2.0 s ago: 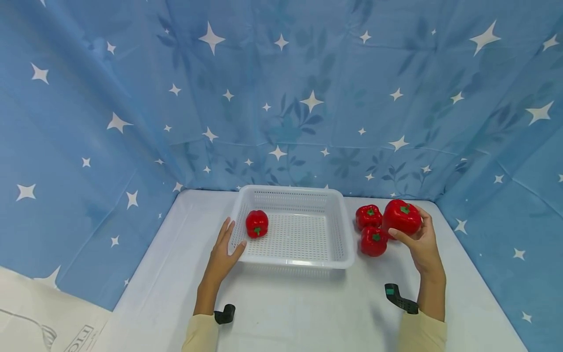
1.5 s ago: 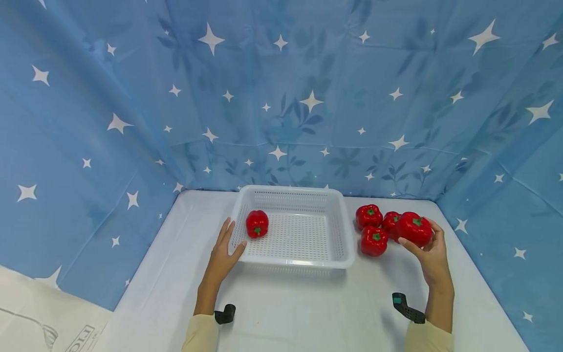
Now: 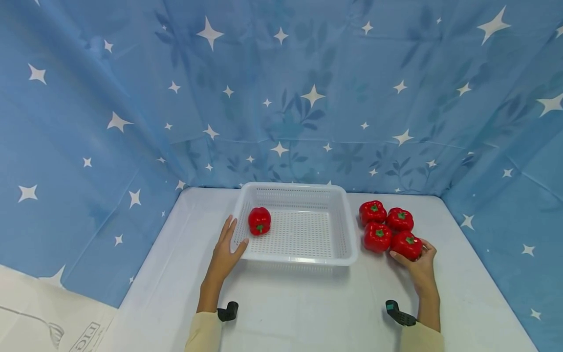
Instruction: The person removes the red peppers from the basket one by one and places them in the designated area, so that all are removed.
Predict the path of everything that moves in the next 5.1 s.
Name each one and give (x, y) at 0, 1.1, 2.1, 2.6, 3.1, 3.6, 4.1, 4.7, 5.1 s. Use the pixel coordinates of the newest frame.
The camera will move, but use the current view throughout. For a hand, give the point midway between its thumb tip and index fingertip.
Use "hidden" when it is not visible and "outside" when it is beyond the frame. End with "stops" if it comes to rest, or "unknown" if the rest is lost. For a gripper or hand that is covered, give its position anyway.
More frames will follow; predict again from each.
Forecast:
right hand: (414, 245) (414, 247) (421, 247) (433, 236) (413, 215) (362, 203) (328, 190) (292, 193) (280, 203)

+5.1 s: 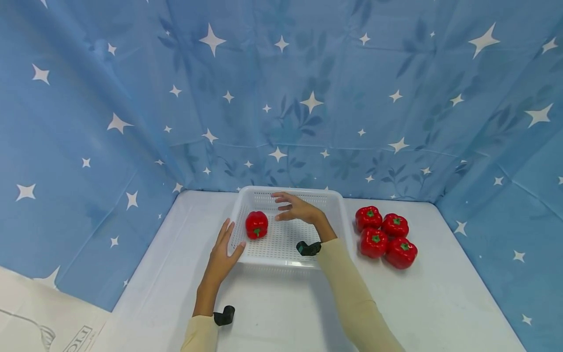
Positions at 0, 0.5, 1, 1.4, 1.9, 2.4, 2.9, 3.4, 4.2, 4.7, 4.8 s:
red bell pepper: (256, 225) (256, 225) (256, 225) (256, 225) (256, 226) (256, 225) (257, 223) (261, 218) (282, 207) (292, 200) (296, 199)
right hand: (278, 207) (270, 217) (261, 222) (258, 224) (257, 224) (257, 223) (258, 219) (262, 216) (282, 202) (293, 193) (297, 193)

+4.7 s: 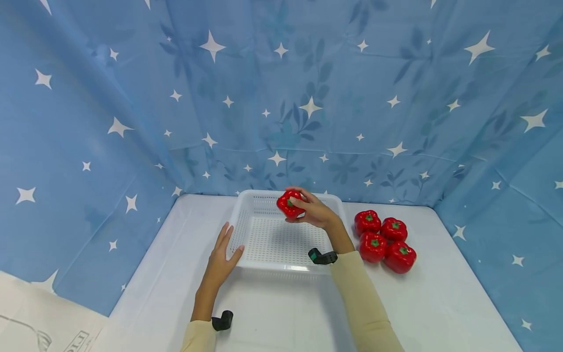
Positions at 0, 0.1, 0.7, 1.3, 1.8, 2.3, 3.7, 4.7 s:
red bell pepper: (291, 203) (295, 203) (316, 204) (351, 214) (375, 234) (384, 250) (381, 272) (384, 272)
right hand: (292, 197) (296, 197) (318, 202) (356, 212) (380, 230) (390, 248) (389, 269) (393, 269)

